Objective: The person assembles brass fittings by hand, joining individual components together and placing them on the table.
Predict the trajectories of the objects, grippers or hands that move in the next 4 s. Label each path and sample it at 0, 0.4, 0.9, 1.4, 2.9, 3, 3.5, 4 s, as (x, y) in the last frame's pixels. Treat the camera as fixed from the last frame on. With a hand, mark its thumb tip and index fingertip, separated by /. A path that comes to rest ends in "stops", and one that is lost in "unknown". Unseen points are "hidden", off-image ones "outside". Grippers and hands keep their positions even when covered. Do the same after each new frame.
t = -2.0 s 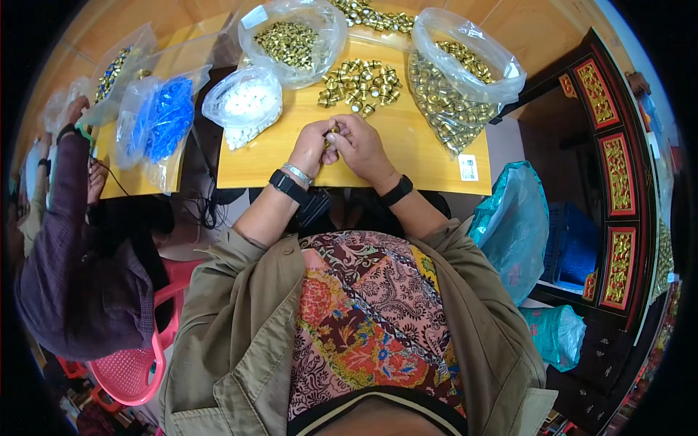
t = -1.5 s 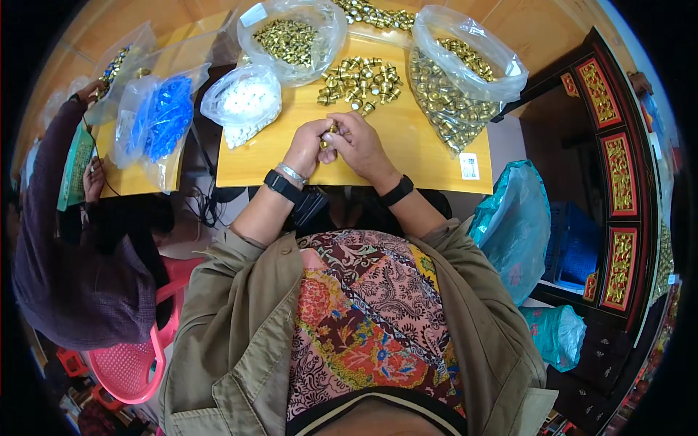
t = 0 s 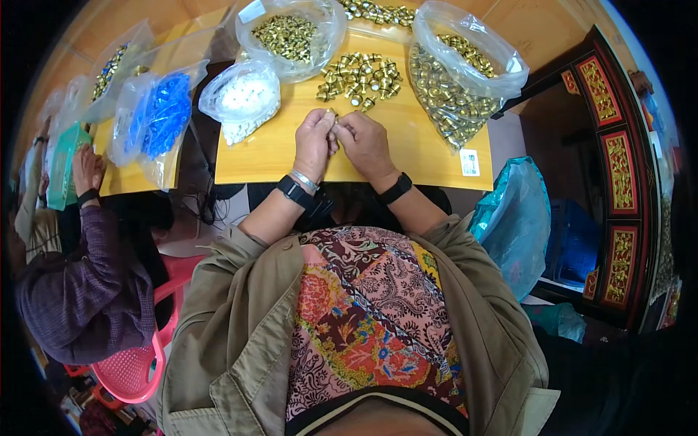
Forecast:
handful of brass fittings: (330, 134) (320, 136) (319, 135) (309, 129) (315, 139) (315, 139) (319, 142) (314, 138)
left hand: (330, 113)/(336, 119) (322, 113)/(331, 121) (321, 110)/(335, 126) (304, 113)/(317, 122) (313, 111)/(329, 121) (315, 111)/(331, 119) (323, 114)/(335, 125) (319, 107)/(329, 124)
right hand: (337, 128)/(342, 128) (332, 128)/(338, 116) (335, 128)/(332, 117) (340, 126)/(342, 126) (327, 129)/(324, 109) stops

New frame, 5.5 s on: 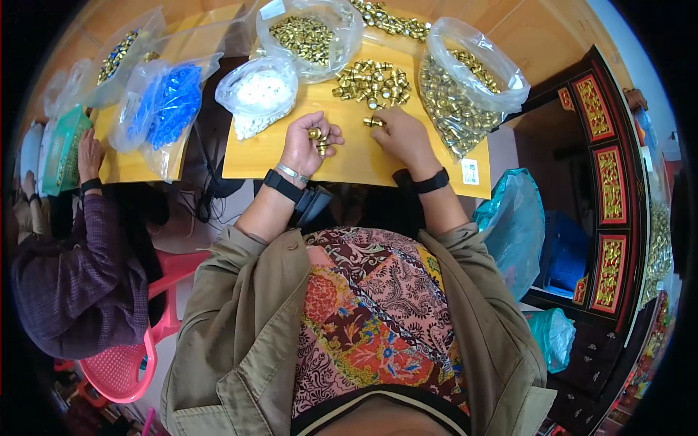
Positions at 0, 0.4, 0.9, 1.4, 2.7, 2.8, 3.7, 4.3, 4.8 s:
handful of brass fittings: (318, 141) (326, 146) (331, 149) stops
brass cap fitting: (373, 122) (356, 118) (345, 128) (346, 130) (343, 130) (343, 130) (338, 131) hidden hidden
left hand: (319, 114)/(321, 129) (331, 118)/(341, 130) (338, 118)/(352, 131) (340, 120)/(349, 132) (341, 118)/(341, 139) (340, 117)/(341, 139) (335, 121)/(337, 139) (329, 116)/(346, 133) (334, 122)/(347, 138)
right hand: (378, 131)/(379, 120) (355, 128)/(366, 123) (341, 140)/(342, 123) (342, 137)/(342, 124) (353, 130)/(347, 123) (354, 132)/(346, 126) (355, 123)/(347, 118) (263, 53)/(259, 42) (382, 83)/(381, 78)

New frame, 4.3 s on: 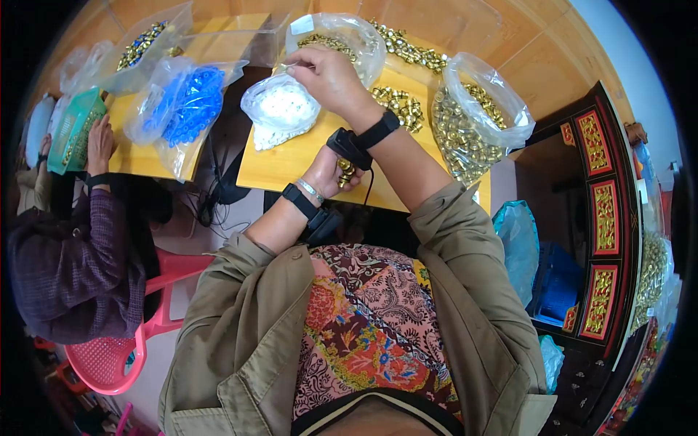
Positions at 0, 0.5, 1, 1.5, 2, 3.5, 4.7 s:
handful of brass fittings: (346, 171) (346, 169) (360, 147) (486, 72) hidden hidden hidden
brass cap fitting: hidden hidden (385, 127) (402, 123) (417, 108) (378, 125) (359, 139)
left hand: (348, 138)/(362, 157) (352, 144)/(363, 161) (365, 125)/(377, 138) (491, 47)/(494, 60) (376, 94)/(386, 109) (375, 115)/(388, 132) (351, 133)/(361, 137)
right hand: (296, 69)/(294, 59) (399, 111)/(399, 107) (387, 132)/(386, 125) (402, 123)/(404, 124) (415, 115)/(422, 103) (386, 130)/(380, 121) (352, 107)/(349, 96)

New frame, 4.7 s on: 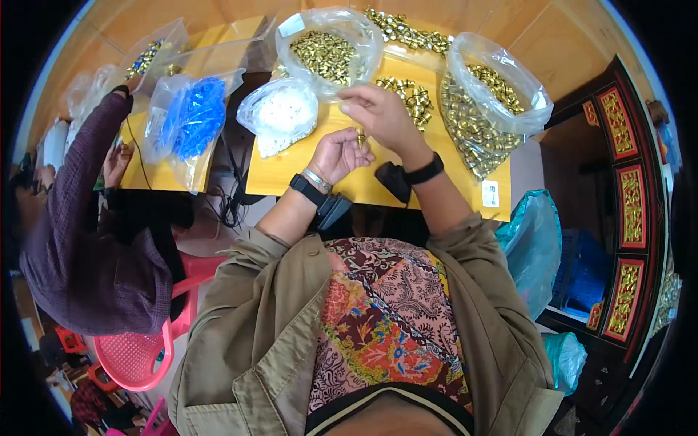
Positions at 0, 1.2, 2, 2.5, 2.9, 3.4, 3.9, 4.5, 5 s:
brass cap fitting: (361, 138) (373, 140) (374, 136) (357, 133) (356, 142) (344, 153) (353, 156) stops
brass cap fitting: hidden hidden hidden hidden hidden (378, 114) (366, 134) stops
left hand: (352, 132)/(363, 136) (366, 132)/(381, 138) (366, 128)/(381, 140) (351, 124)/(365, 141) (349, 130)/(361, 138) (343, 130)/(356, 138) (360, 130)/(373, 141) stops
right hand: (344, 108)/(341, 96) (368, 152)/(372, 130) (368, 143)/(371, 128) (374, 139)/(368, 136) (363, 61)/(367, 49) (375, 120)/(382, 110) (364, 147)/(366, 129) (360, 153)/(363, 132) (359, 148)/(363, 135)

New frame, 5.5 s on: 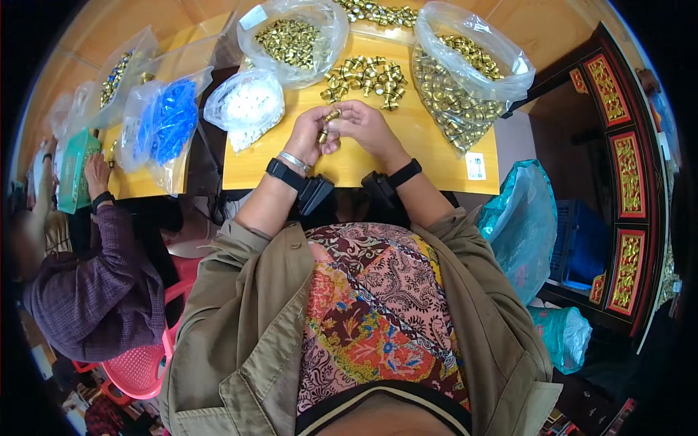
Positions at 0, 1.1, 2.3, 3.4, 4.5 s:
brass cap fitting: (332, 116) (314, 128) (313, 131) (321, 139) (313, 137)
brass cap fitting: hidden hidden (323, 95) (336, 123) (315, 122)
left hand: (327, 108)/(337, 124) (315, 113)/(321, 125) (317, 115)/(327, 122) (330, 110)/(339, 124) (312, 113)/(322, 129)
right hand: (336, 120)/(333, 115) (316, 35)/(317, 25) (324, 99)/(327, 90) (324, 132)/(328, 114) (340, 112)/(337, 112)

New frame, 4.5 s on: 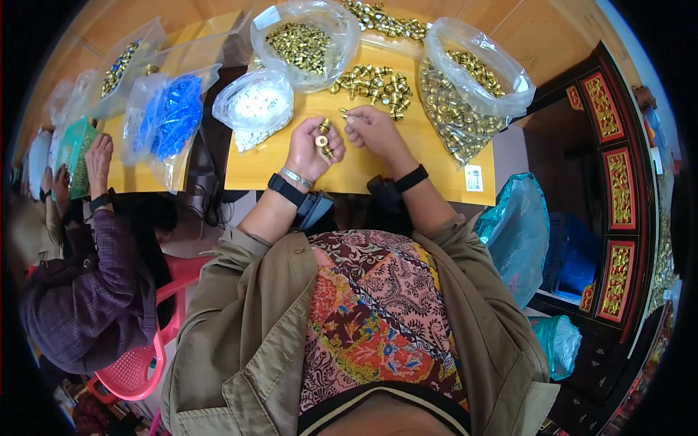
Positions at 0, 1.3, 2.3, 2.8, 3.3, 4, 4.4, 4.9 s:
brass cap fitting: hidden hidden (343, 91) (338, 128) (342, 130) (344, 125) (337, 122) (328, 123)
left hand: (321, 118)/(331, 135) (320, 123)/(335, 127) (324, 124)/(335, 130) (329, 116)/(343, 124) (335, 121)/(347, 129) (338, 117)/(346, 126) (333, 114)/(339, 129) (321, 118)/(337, 126)
right hand: (349, 120)/(345, 119) (354, 86)/(355, 84) (336, 100)/(341, 90) (337, 137)/(344, 122) (334, 141)/(332, 125) (338, 133)/(338, 125) (348, 124)/(341, 119) (350, 101)/(349, 94)

